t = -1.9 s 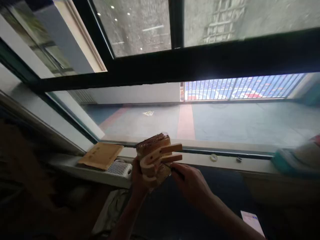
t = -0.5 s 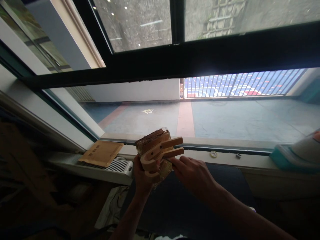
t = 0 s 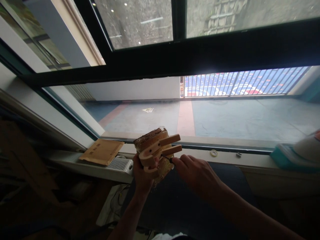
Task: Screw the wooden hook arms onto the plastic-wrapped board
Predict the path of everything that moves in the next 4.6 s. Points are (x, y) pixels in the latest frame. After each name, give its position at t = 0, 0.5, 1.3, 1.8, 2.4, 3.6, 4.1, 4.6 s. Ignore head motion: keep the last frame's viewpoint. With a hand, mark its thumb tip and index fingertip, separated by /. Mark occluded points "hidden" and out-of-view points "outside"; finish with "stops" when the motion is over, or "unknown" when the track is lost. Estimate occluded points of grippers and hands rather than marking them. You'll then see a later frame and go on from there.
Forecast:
black-handled screwdriver: (171, 160) (172, 161) (173, 162) (177, 163) (179, 163) (172, 160) (175, 163) (179, 161)
right hand: (180, 166)/(173, 163) (180, 167)/(174, 162) (181, 168)/(174, 161) (180, 167)/(175, 161) (178, 164)/(175, 162) (176, 166)/(169, 157) (178, 166)/(171, 157) (177, 163)/(174, 159)

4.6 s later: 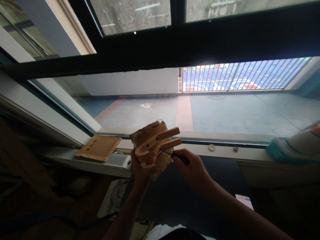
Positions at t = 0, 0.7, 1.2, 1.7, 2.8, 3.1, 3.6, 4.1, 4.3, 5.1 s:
plastic-wrapped board with wooden hook arms: (152, 149) (156, 149) (161, 151) (180, 146) (172, 151) (172, 150) (171, 153) (171, 153) (173, 151) (175, 158)
black-handled screwdriver: (178, 156) (179, 157) (177, 156) (204, 165) (187, 172) (192, 171) (186, 169) (190, 169) (187, 164) (198, 172)
left hand: (156, 153)/(144, 146) (158, 154)/(147, 146) (164, 154)/(153, 147) (181, 152)/(171, 141) (172, 157)/(164, 144) (173, 155)/(164, 143) (172, 159)/(164, 147) (172, 160)/(165, 148) (174, 157)/(166, 146) (170, 154)/(173, 152)
right hand: (176, 158)/(172, 154) (177, 159)/(172, 155) (186, 163)/(177, 157) (200, 166)/(197, 159) (190, 174)/(185, 167) (191, 171)/(187, 165) (189, 174)/(184, 166) (191, 174)/(189, 163) (193, 173)/(188, 168) (198, 177)/(195, 168)

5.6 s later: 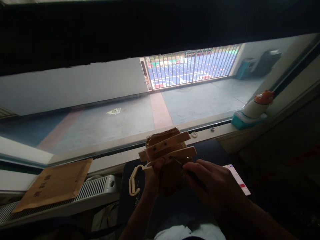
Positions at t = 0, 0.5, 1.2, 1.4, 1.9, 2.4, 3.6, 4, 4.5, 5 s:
plastic-wrapped board with wooden hook arms: (166, 160) (168, 160) (162, 155) (162, 155) (161, 157) (162, 156) (160, 156) (162, 158) (162, 159) (163, 160)
black-handled screwdriver: (190, 173) (183, 169) (184, 169) (186, 167) (180, 167) (178, 164) (186, 166) (179, 164) (187, 165) (180, 165)
left hand: (163, 159)/(162, 156) (166, 160)/(164, 157) (163, 160)/(152, 151) (163, 162)/(151, 151) (163, 161)/(152, 154) (165, 161)/(152, 153) (165, 163)/(151, 153) (164, 163)/(152, 155) stops
right hand: (190, 175)/(183, 170) (189, 175)/(181, 170) (184, 171)/(178, 163) (185, 166)/(180, 162) (183, 170)/(176, 163) (190, 171)/(179, 164) (186, 166)/(181, 165) (191, 172)/(180, 165) (184, 167)/(180, 164) (188, 173)/(183, 174)

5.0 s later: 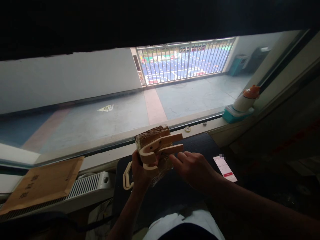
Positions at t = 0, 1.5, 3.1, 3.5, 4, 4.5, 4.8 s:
plastic-wrapped board with wooden hook arms: (154, 153) (161, 157) hidden (180, 179) stops
black-handled screwdriver: (171, 156) (189, 162) (184, 173) hidden hidden hidden hidden
left hand: (158, 155)/(145, 148) (152, 154)/(154, 150) unknown
right hand: (178, 163)/(174, 164) (187, 165)/(182, 158) (186, 174)/(185, 175) (181, 175)/(183, 179) (181, 173)/(182, 175) (181, 173)/(183, 175) (181, 175)/(182, 178)

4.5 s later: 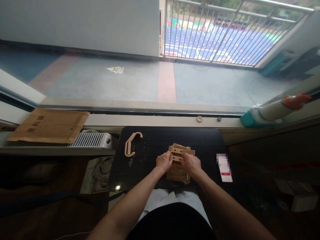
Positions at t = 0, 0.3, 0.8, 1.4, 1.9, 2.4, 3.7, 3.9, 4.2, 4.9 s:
left hand: (171, 159)/(171, 155) (171, 159)/(171, 155) (171, 160)/(170, 155) (171, 161)/(170, 155) (174, 160)/(175, 158) stops

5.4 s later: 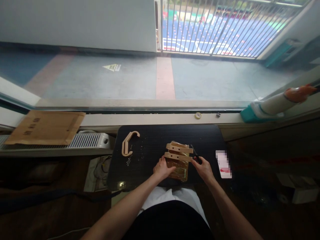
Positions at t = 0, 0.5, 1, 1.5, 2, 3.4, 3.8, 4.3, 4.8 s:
black-handled screwdriver: (195, 155) (192, 158) (188, 159) (183, 159) (179, 155) (182, 158) hidden hidden hidden
right hand: (193, 160)/(193, 161) (191, 159)/(191, 165) (190, 161)/(189, 161) (186, 161)/(185, 163) (183, 157)/(182, 160) (181, 159)/(183, 157) (180, 158)/(182, 161) (179, 157)/(179, 158) (181, 158)/(182, 159)

